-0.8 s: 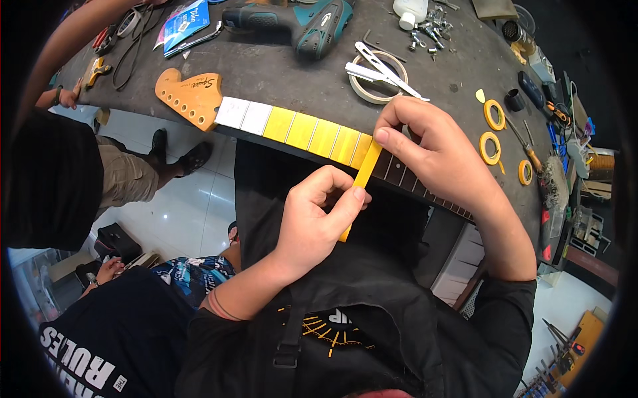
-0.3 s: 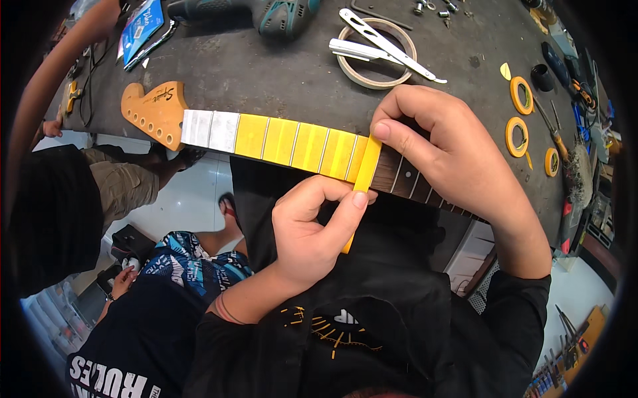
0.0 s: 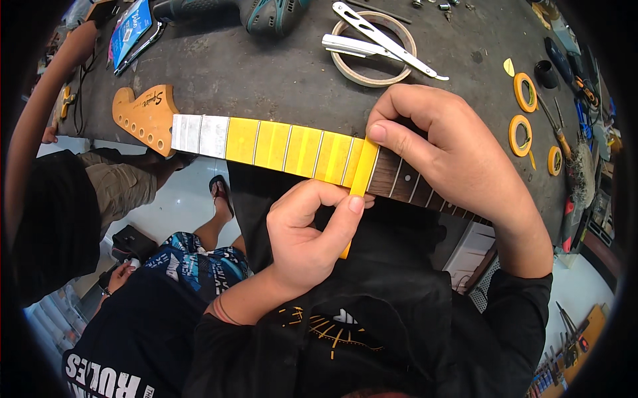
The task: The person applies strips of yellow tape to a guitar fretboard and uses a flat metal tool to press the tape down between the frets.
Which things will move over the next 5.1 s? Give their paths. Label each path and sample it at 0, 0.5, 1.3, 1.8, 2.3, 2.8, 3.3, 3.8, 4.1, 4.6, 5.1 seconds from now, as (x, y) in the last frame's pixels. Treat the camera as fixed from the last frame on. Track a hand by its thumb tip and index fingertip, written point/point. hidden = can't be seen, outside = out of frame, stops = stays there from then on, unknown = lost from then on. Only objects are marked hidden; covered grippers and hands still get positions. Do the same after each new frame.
yellow masking tape roll: (347, 245) (350, 245) (350, 244) (350, 238) (352, 223) (352, 222) (351, 218) (355, 214) (349, 218) (341, 222) (349, 228)
white-handled straight razor: (383, 43) (383, 43) (383, 43) (383, 43) (383, 43) (383, 43) (383, 43) (383, 43) (383, 43) (388, 27) (383, 192)
left hand: (353, 199)/(353, 205) (356, 199)/(354, 206) (355, 198)/(357, 205) (360, 190)/(362, 192) (365, 178)/(364, 185) (364, 176)/(364, 182) (363, 172)/(363, 181) (361, 172)/(362, 176) (358, 182)/(361, 178) (350, 188)/(350, 178) (357, 188)/(357, 188)
right hand: (376, 127)/(387, 129) (376, 128)/(389, 128) (376, 127)/(389, 128) (383, 146)/(388, 136) (386, 137)/(390, 130) (397, 189)/(378, 171) (399, 158)/(393, 163) (400, 142)/(390, 142) (405, 52)/(414, 23) (404, 58)/(412, 45) (409, 199)/(397, 177)

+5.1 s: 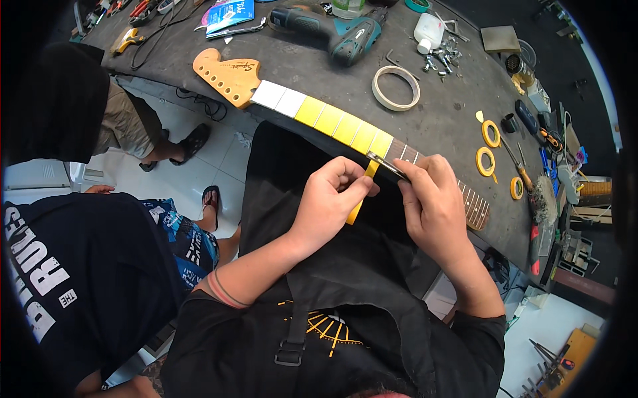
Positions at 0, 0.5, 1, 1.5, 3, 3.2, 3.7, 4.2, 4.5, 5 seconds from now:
yellow masking tape roll: (354, 211) (353, 210) (359, 226) (350, 225) (341, 216) (339, 195) (348, 214) (361, 199) stops
white-handled straight razor: (391, 168) (388, 164) (408, 115) (401, 86) stops
left hand: (367, 178)/(366, 180) (366, 176)/(366, 180) (375, 193)/(374, 196) (364, 194)/(364, 196) (355, 187)/(356, 193) (344, 168)/(348, 170) (360, 189)/(362, 182) (367, 177)/(374, 179) (363, 172)/(369, 177) (364, 173)/(367, 182)
right hand: (405, 186)/(401, 161) (403, 186)/(399, 156) (420, 137)/(417, 109) (408, 119)/(415, 88) (384, 163)/(394, 139) (375, 147)/(388, 122) (372, 184)/(380, 181) (390, 126)/(397, 131) (387, 126)/(392, 132) (384, 131)/(392, 138)

